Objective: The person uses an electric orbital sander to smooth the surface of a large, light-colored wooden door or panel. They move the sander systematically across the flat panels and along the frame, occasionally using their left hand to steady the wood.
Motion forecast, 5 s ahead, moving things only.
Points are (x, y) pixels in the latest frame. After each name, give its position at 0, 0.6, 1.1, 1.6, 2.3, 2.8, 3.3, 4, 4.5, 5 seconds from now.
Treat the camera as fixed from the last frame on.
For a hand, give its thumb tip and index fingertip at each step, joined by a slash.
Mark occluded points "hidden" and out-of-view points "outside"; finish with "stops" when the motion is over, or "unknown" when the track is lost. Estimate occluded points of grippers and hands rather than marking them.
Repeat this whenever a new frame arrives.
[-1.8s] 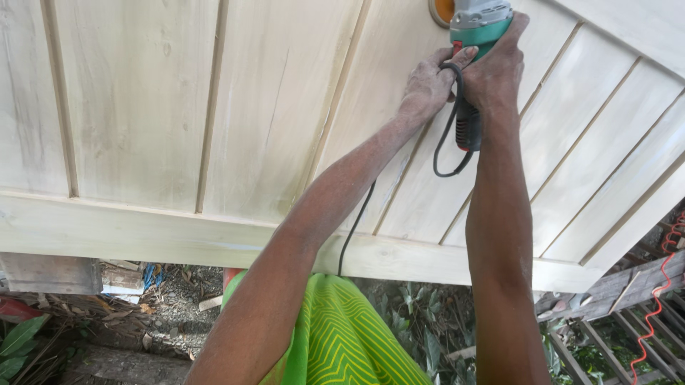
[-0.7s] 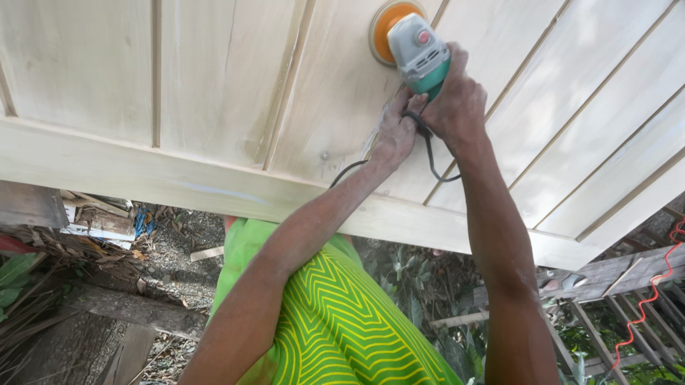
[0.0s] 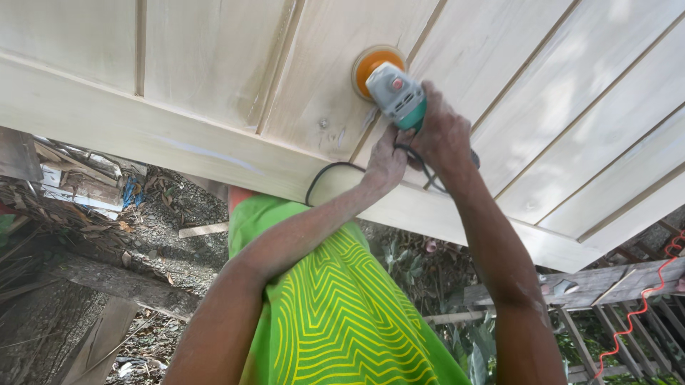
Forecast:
teal and gray corded sander with orange disc: (400, 101) (369, 125) (344, 143) (279, 121) (390, 110) outside (545, 11) (342, 139) (422, 42) outside
left hand: (410, 129)/(408, 126) (375, 150)/(384, 158) (347, 174)/(354, 180) (293, 154)/(306, 168) (388, 144)/(392, 147) (487, 6)/(484, 9) outside (350, 167)/(352, 165) (424, 77)/(424, 79) outside
right hand: (407, 128)/(426, 82) (373, 147)/(391, 106) (343, 169)/(364, 132) (288, 153)/(298, 109) (388, 138)/(410, 100) (486, 11)/outside outside (347, 164)/(365, 124) (421, 75)/(448, 25) outside

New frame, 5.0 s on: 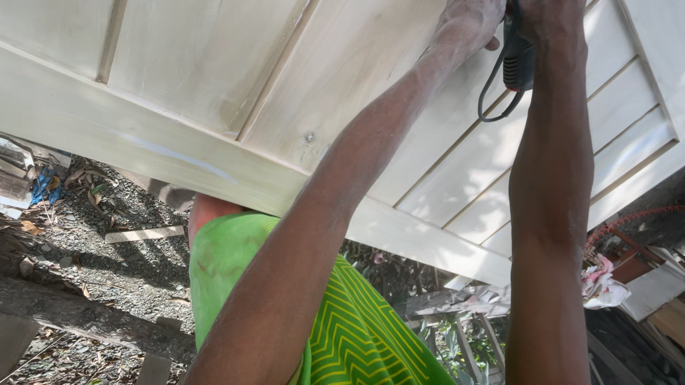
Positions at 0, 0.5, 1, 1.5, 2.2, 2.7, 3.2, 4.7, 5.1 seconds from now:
teal and gray corded sander with orange disc: (519, 43) (409, 49) (296, 168) (397, 44) (482, 42) (304, 155) (358, 111) outside outside
left hand: outside (397, 88)/(395, 77) (304, 201)/(307, 193) (397, 86)/(398, 85) outside (312, 191)/(314, 185) (358, 156)/(356, 145) outside outside
right hand: (497, 0)/outside (399, 83)/(440, 34) (305, 197)/(322, 153) (395, 81)/(432, 26) (478, 7)/outside (308, 186)/(334, 143) (347, 147)/(382, 107) outside outside

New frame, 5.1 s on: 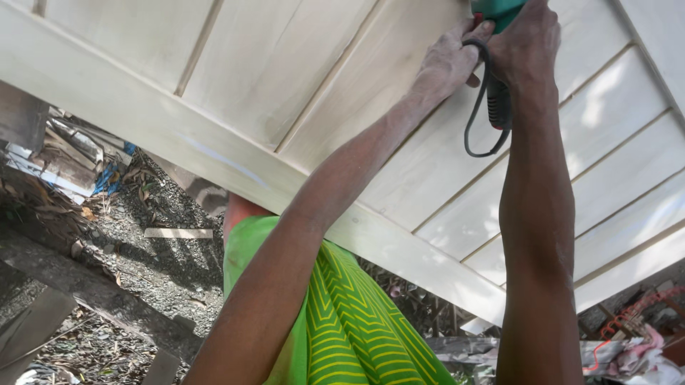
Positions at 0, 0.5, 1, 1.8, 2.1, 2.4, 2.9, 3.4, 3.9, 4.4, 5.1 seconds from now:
teal and gray corded sander with orange disc: (497, 16) (356, 120) (312, 165) (226, 114) (310, 162) (310, 163) (299, 117) (308, 146) (312, 115) (307, 110) (314, 95)
left hand: (486, 29)/(479, 26) (352, 153)/(350, 143) (309, 192)/(308, 179) (238, 149)/(243, 141) (307, 194)/(305, 183) (305, 194)/(304, 183) (298, 152)/(299, 147) (306, 174)/(305, 166) (308, 152)/(309, 146) (304, 149)/(306, 142) (313, 131)/(315, 128)
right hand: (477, 37)/(517, 1) (348, 149)/(375, 115) (301, 188)/(331, 155) (237, 147)/(247, 101) (297, 188)/(327, 155) (296, 190)/(327, 157) (290, 147)/(313, 109) (296, 170)/(324, 136) (306, 146)/(327, 108) (307, 143)/(326, 103) (317, 126)/(337, 86)

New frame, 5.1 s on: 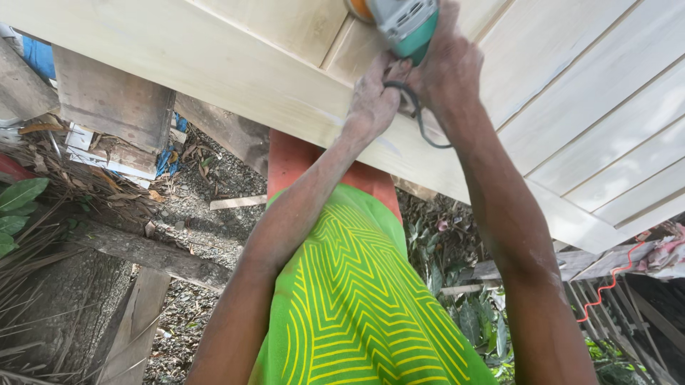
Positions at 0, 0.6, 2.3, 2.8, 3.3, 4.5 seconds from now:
teal and gray corded sander with orange disc: (407, 18) (368, 89) outside outside outside outside
left hand: (406, 64)/(402, 64) (380, 122)/(377, 113) outside outside outside outside
right hand: (407, 59)/(440, 1) (379, 124)/(400, 68) unknown

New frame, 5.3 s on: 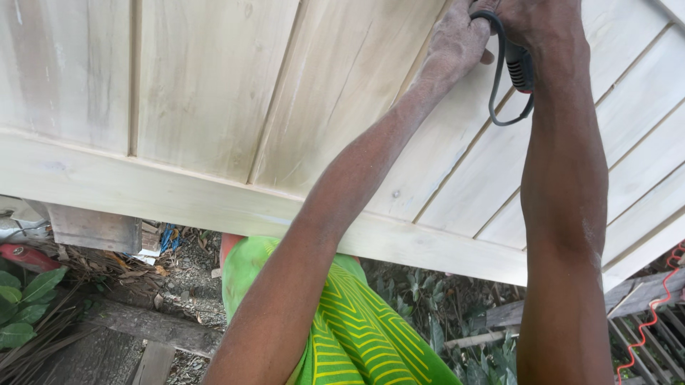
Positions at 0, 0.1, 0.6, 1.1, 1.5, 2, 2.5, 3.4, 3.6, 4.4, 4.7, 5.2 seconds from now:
teal and gray corded sander with orange disc: (517, 48) (514, 59) (380, 139) (351, 193) (354, 203) (325, 187) (303, 192) (320, 197) (344, 151) (430, 26) (454, 17) (301, 189)
left hand: outside (488, 9)/(481, 10) (383, 172)/(385, 166) (351, 221)/(353, 216) (349, 229)/(350, 220) (326, 215)/(329, 206) (311, 223)/(316, 212) (323, 226)/(323, 213) (337, 191)/(340, 181) (392, 94)/(394, 84) (378, 123)/(378, 105) (316, 219)/(319, 210)
right hand: (473, 14)/outside (470, 26)/outside (377, 166)/(400, 132) (349, 215)/(371, 185) (345, 223)/(371, 197) (326, 211)/(344, 179) (312, 217)/(327, 185) (321, 222)/(341, 188) (334, 186)/(361, 150) (417, 60)/(450, 1) (431, 38)/outside (303, 220)/(315, 177)

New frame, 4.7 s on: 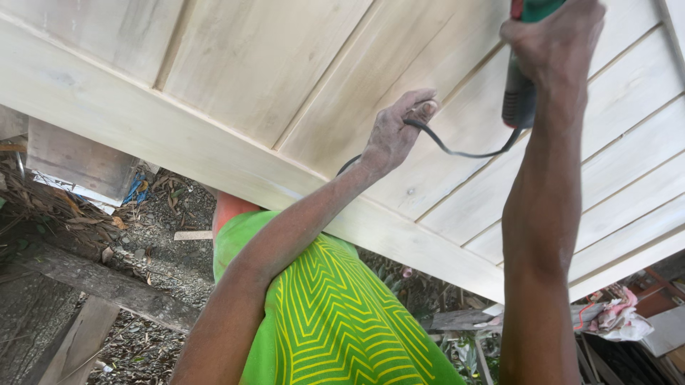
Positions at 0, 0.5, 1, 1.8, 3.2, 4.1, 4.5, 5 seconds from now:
teal and gray corded sander with orange disc: (530, 21) (332, 158) (491, 45) outside (270, 129) (296, 130) (249, 106) (218, 79)
left hand: (432, 107)/(431, 91) (338, 193)/(340, 185) (489, 96)/(479, 95) (628, 3)/(589, 5) (280, 168)/(280, 160) (302, 171)/(300, 171) (264, 146)/(268, 145) (249, 117)/(259, 114)
right hand: (501, 37)/outside (332, 189)/(357, 147) (483, 90)/(532, 39) (586, 7)/outside (270, 159)/(286, 120) (297, 163)/(317, 124) (260, 143)/(273, 97) (242, 113)/(234, 57)

